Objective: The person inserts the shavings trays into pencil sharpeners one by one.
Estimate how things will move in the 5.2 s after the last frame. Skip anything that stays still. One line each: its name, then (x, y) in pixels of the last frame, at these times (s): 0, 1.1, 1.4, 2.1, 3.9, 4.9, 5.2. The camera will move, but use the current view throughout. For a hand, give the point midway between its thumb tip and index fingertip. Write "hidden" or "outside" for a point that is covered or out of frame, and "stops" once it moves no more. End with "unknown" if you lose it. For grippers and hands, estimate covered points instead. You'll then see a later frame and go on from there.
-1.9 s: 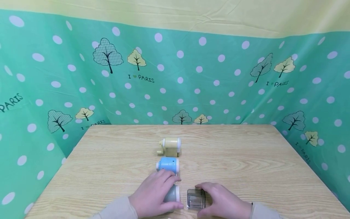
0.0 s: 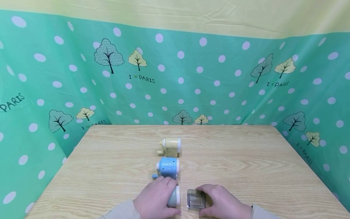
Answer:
smoky transparent shavings tray: (197, 199) (195, 199) (193, 200) (188, 200) (184, 200) stops
right hand: (194, 205) (193, 205) (190, 206) (185, 206) (180, 204) (176, 206) (176, 206)

